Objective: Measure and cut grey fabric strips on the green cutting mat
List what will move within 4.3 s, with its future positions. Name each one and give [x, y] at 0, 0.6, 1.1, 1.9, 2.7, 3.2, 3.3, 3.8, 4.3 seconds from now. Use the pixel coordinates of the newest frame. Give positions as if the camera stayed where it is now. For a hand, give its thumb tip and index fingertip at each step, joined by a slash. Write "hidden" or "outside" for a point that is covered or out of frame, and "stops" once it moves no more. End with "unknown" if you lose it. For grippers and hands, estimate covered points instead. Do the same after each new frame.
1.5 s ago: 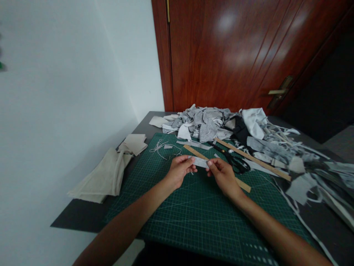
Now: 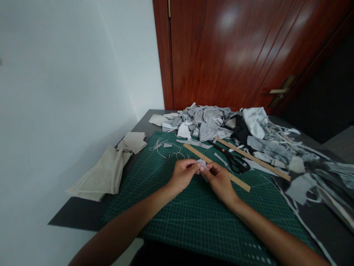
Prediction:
small folded grey fabric strip: [202, 166] [197, 163] [197, 164] [201, 170] [195, 162] [187, 157] [187, 157] [187, 159] [186, 155]
black tailor scissors: [229, 156] [229, 156] [229, 156] [229, 156] [229, 156] [225, 153] [225, 153] [226, 155] [219, 154]
left hand: [204, 163]/[203, 166] [197, 155]/[196, 161] [195, 154]/[195, 161] [202, 160]/[203, 164] [195, 155]/[194, 158] [189, 150]/[187, 155] [188, 149]/[186, 153] [188, 149]/[186, 153] [185, 147]/[185, 152]
right hand: [200, 166]/[201, 172] [199, 168]/[200, 174] [196, 172]/[201, 174] [199, 167]/[200, 169] [233, 157]/[230, 152] [235, 164]/[231, 155] [234, 164]/[232, 155] [230, 161]/[229, 151] [224, 145]/[218, 153]

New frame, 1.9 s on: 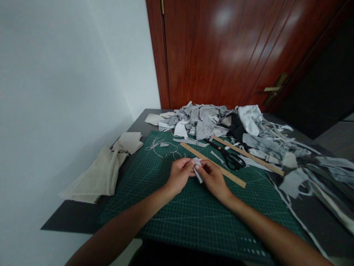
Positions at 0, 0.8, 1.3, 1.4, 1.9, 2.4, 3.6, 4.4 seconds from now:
small folded grey fabric strip: [197, 168] [191, 161] [183, 157] [183, 156] [183, 158] [182, 154] [179, 151] [177, 151]
black tailor scissors: [225, 152] [225, 152] [220, 152] [220, 151] [221, 153] [212, 153] [183, 168] [181, 170]
left hand: [198, 159]/[199, 162] [191, 153]/[190, 157] [184, 149]/[183, 154] [184, 148]/[182, 153] [184, 148]/[182, 152] [181, 146]/[181, 151] [176, 142]/[176, 148] [175, 143]/[174, 149]
right hand: [195, 166]/[196, 168] [229, 155]/[226, 150] [231, 161]/[227, 153] [230, 161]/[228, 153] [226, 159]/[225, 149] [219, 143]/[214, 151] [199, 177]/[189, 167] [199, 179]/[189, 167]

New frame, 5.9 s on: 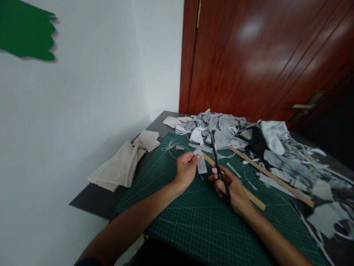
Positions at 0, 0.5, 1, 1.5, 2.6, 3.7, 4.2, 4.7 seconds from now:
small folded grey fabric strip: [201, 162] [214, 182] [215, 180] [204, 164] [195, 156] stops
black tailor scissors: [218, 168] [225, 169] [224, 166] [218, 169] [208, 177] stops
left hand: [202, 154]/[199, 161] [217, 172]/[212, 181] [221, 175]/[219, 175] [208, 157]/[205, 162] [198, 149]/[196, 154] stops
right hand: [214, 179]/[212, 168] [213, 176]/[220, 164] [213, 177]/[218, 163] [215, 178]/[212, 169] [207, 192]/[202, 178] [205, 194]/[200, 178] [205, 195]/[200, 183] [205, 196]/[202, 183]

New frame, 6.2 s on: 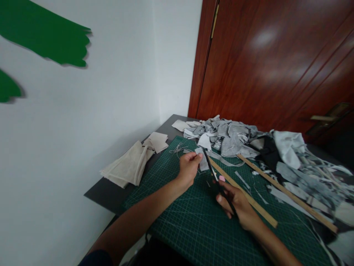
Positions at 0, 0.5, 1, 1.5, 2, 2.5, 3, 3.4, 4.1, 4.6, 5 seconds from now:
small folded grey fabric strip: [202, 160] [216, 173] [220, 182] [220, 182] [201, 162] [198, 160] [198, 160] [197, 159] [205, 166] stops
black tailor scissors: [217, 183] [232, 177] [226, 176] [225, 176] [218, 182] [212, 185] [212, 185] [211, 185] [215, 185] stops
left hand: [205, 152]/[203, 158] [220, 167]/[217, 174] [225, 175]/[222, 179] [224, 173]/[220, 175] [203, 149]/[200, 156] [199, 147]/[197, 153] [200, 148]/[198, 155] [199, 147]/[197, 153] [207, 155]/[204, 162] stops
right hand: [213, 197]/[210, 184] [222, 185]/[226, 174] [215, 187]/[219, 175] [215, 188]/[219, 175] [217, 196]/[212, 186] [211, 200]/[207, 190] [210, 201]/[207, 191] [211, 201]/[207, 192] [209, 197]/[208, 189] stops

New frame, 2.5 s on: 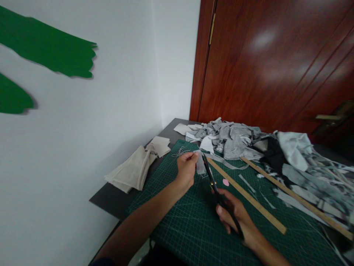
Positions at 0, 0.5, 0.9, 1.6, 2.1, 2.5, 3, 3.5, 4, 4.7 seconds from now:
small folded grey fabric strip: [200, 163] [200, 164] [200, 162] [207, 170] stops
left hand: [201, 151]/[199, 157] [202, 151]/[200, 158] [201, 150]/[199, 157] [209, 158]/[207, 165] stops

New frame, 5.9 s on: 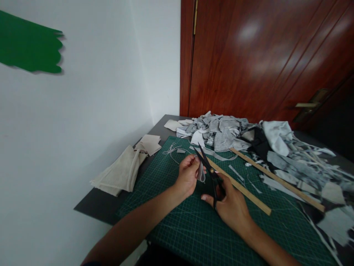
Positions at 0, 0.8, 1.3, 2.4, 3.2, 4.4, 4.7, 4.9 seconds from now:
small folded grey fabric strip: [201, 170] [201, 170] [201, 170] [200, 166] [211, 178] [214, 174] stops
black tailor scissors: [211, 174] [211, 174] [211, 174] [244, 165] [248, 169] stops
left hand: [202, 156]/[200, 160] [203, 156]/[200, 160] [202, 157]/[199, 160] [202, 157]/[199, 162] [213, 168]/[211, 172] [214, 168]/[210, 169] [216, 171]/[213, 168] [218, 173]/[213, 170]
right hand: [205, 194]/[214, 175] [204, 195]/[211, 176] [204, 196]/[211, 176] [246, 176]/[244, 164] [218, 176]/[217, 168] [217, 175]/[219, 181] stops

